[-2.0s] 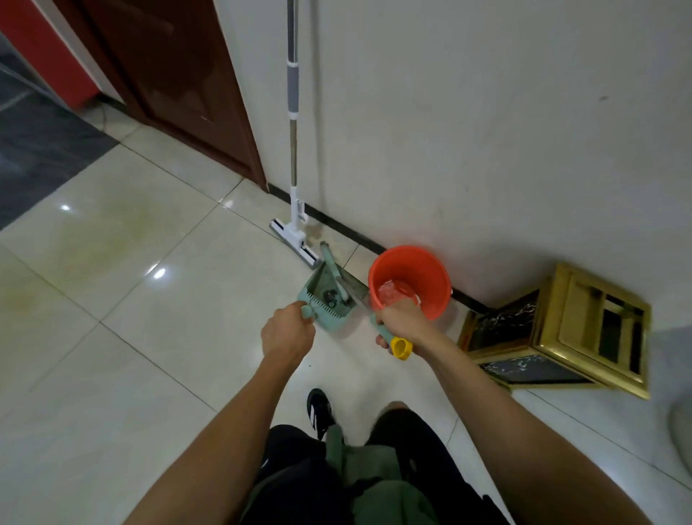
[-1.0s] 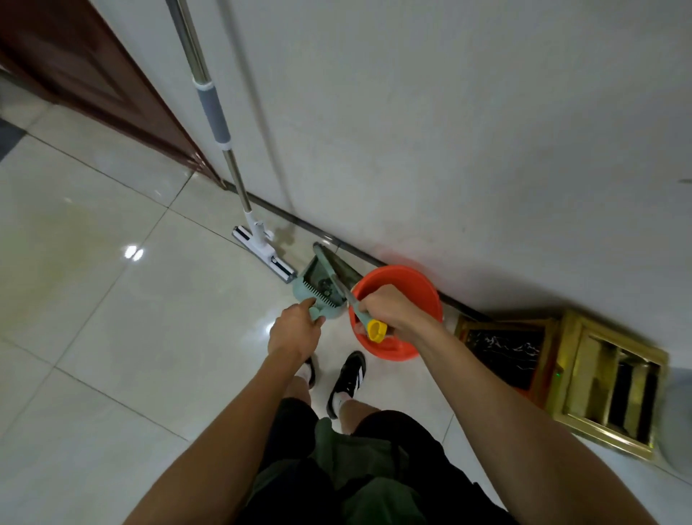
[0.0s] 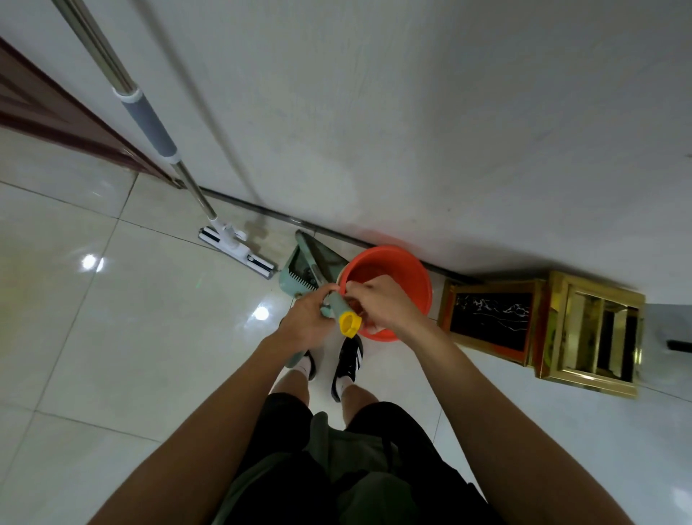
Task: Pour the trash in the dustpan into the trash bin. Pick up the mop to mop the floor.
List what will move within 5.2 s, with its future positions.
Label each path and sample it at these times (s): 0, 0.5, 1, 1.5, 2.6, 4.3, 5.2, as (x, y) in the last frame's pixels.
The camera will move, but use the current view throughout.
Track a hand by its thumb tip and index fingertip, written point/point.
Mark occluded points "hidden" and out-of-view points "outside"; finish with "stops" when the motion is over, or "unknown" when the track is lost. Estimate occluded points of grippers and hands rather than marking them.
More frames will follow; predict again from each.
green long-handled dustpan: (303, 276) (300, 271) (313, 264) (317, 280) (310, 280) stops
white sponge mop with metal pole: (149, 126) (149, 126) (149, 126) (149, 126) (150, 124) (230, 427) (321, 465)
left hand: (341, 316)/(342, 291) (340, 315)/(340, 300) (351, 312)/(346, 287) (314, 315)/(303, 297) (141, 141)/(133, 118) (239, 465)/(228, 433) (324, 476)/(318, 470)
right hand: (351, 285)/(349, 306) (387, 317)/(382, 327) (407, 319)/(398, 328) (401, 272)/(393, 284) (93, 71)/(115, 51) outside/(187, 524) outside

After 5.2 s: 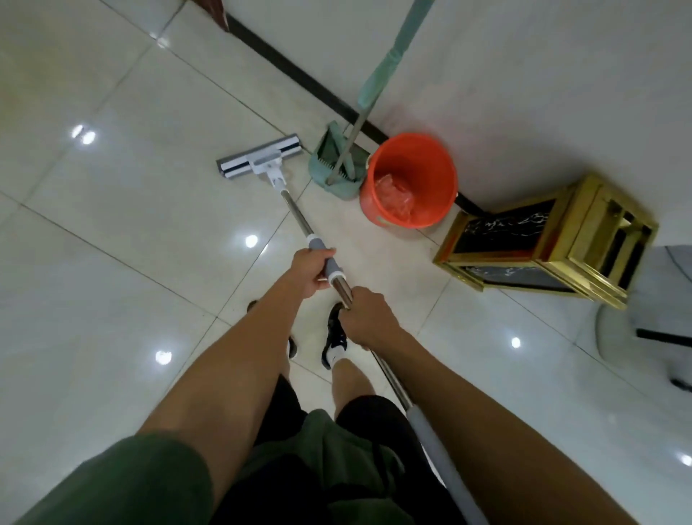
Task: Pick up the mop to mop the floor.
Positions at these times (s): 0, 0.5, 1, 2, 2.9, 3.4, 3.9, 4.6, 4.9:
white sponge mop with metal pole: (328, 265) (339, 265) (208, 294) outside outside outside outside outside outside
left hand: (337, 255)/(328, 258) (345, 260)/(334, 259) (220, 281)/(209, 288) outside outside outside outside outside outside
right hand: (345, 313)/(348, 311) (377, 309)/(375, 301) (267, 322)/(264, 316) outside outside outside outside outside outside

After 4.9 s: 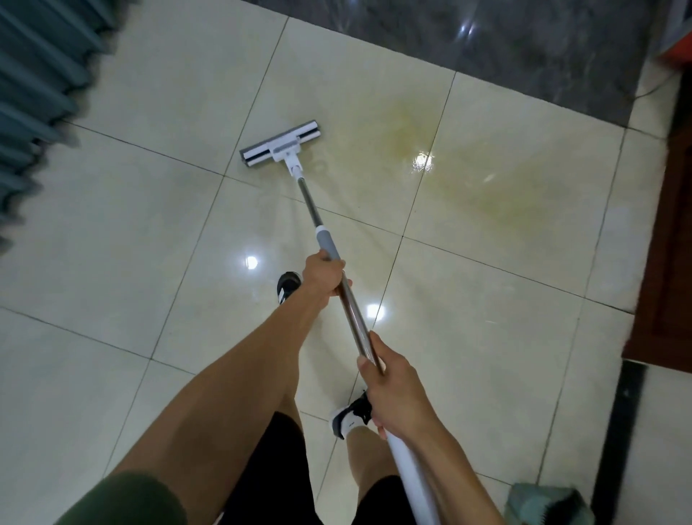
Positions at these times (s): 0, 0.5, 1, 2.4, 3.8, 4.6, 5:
white sponge mop with metal pole: (329, 249) (283, 107) (273, 82) (336, 181) (325, 239) (386, 160) (447, 59)
left hand: (343, 265)/(331, 256) (300, 132)/(294, 131) (290, 112)/(281, 110) (339, 208)/(335, 197) (325, 263)/(323, 258) (380, 188)/(379, 182) (438, 89)/(434, 92)
right hand: (362, 354)/(365, 327) (297, 171)/(306, 161) (276, 140)/(288, 131) (309, 264)/(321, 244) (257, 317)/(282, 305) (329, 218)/(350, 212) (406, 97)/(411, 100)

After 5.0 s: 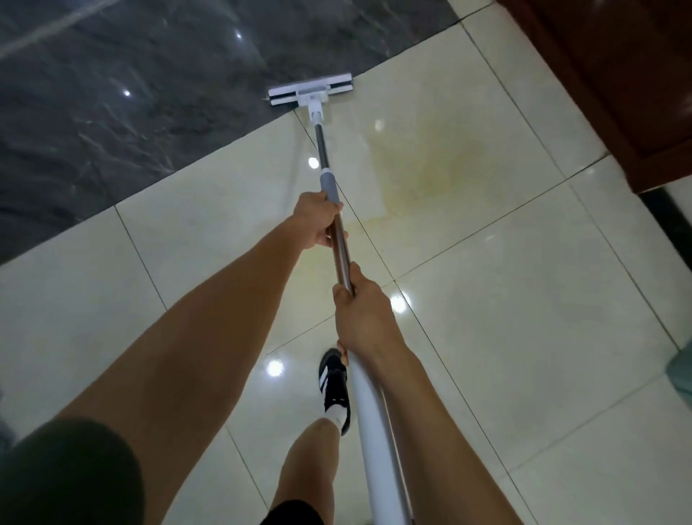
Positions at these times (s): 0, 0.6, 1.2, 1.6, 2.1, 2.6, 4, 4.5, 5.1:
white sponge mop with metal pole: (330, 191) (388, 290) (484, 489) (486, 374) (465, 115) (495, 130) (564, 242) (574, 78) (589, 172)
left hand: (340, 209)/(335, 209) (393, 300)/(385, 297) (473, 478)/(462, 462) (474, 375)/(464, 371) (459, 143)/(448, 147) (484, 159)/(472, 162) (544, 261)/(529, 251) (554, 116)/(547, 117) (561, 205)/(558, 203)
right hand: (345, 284)/(344, 269) (405, 414)/(406, 382) outside outside/(503, 498) (478, 193)/(477, 182) (509, 218)/(498, 210) (572, 350)/(569, 325) (578, 141)/(562, 146) (583, 257)/(575, 245)

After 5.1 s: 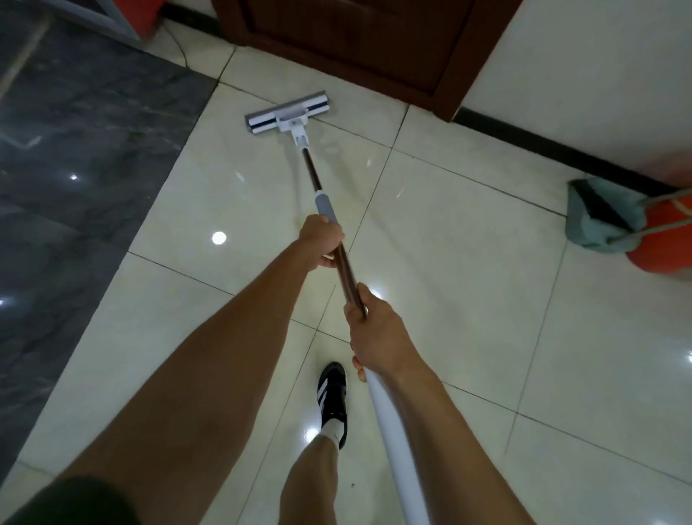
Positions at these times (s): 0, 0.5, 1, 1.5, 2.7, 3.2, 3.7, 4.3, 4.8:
white sponge mop with metal pole: (327, 211) (433, 439) (455, 487) (377, 254) (456, 475) outside outside outside outside
left hand: (341, 235)/(339, 232) (432, 445)/(428, 438) (449, 488)/(444, 475) (395, 273)/(386, 279) (460, 458)/(450, 464) outside outside outside outside
right hand: (352, 303)/(349, 286) outside outside (399, 362)/(401, 338) outside outside outside outside outside

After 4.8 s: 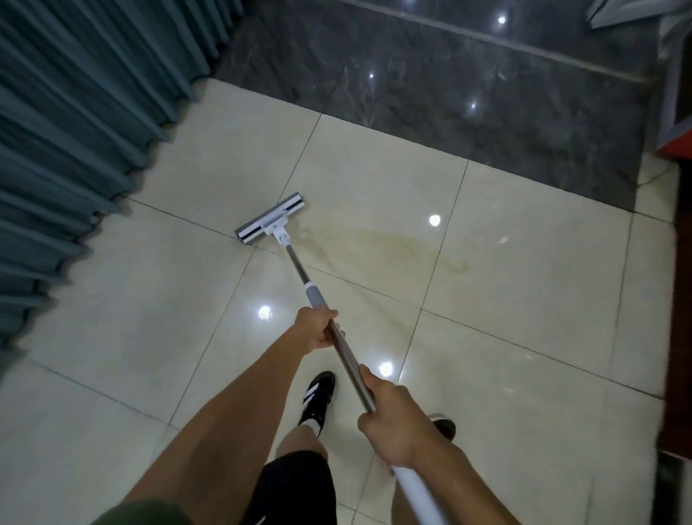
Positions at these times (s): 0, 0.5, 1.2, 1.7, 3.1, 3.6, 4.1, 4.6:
white sponge mop with metal pole: (318, 302) (390, 302) (451, 267) (622, 337) (511, 360) (597, 517) (558, 478) (491, 366)
left hand: (338, 316)/(333, 320) (395, 308)/(394, 317) (458, 275)/(452, 284) (614, 340)/(616, 354) (511, 367)/(498, 371) outside/(572, 523) (550, 492)/(534, 484) (488, 387)/(474, 384)
right hand: (369, 415)/(352, 371) (453, 383)/(446, 353) (544, 317)/(521, 292) outside (576, 442)/(557, 410) outside outside (496, 454)/(500, 429)

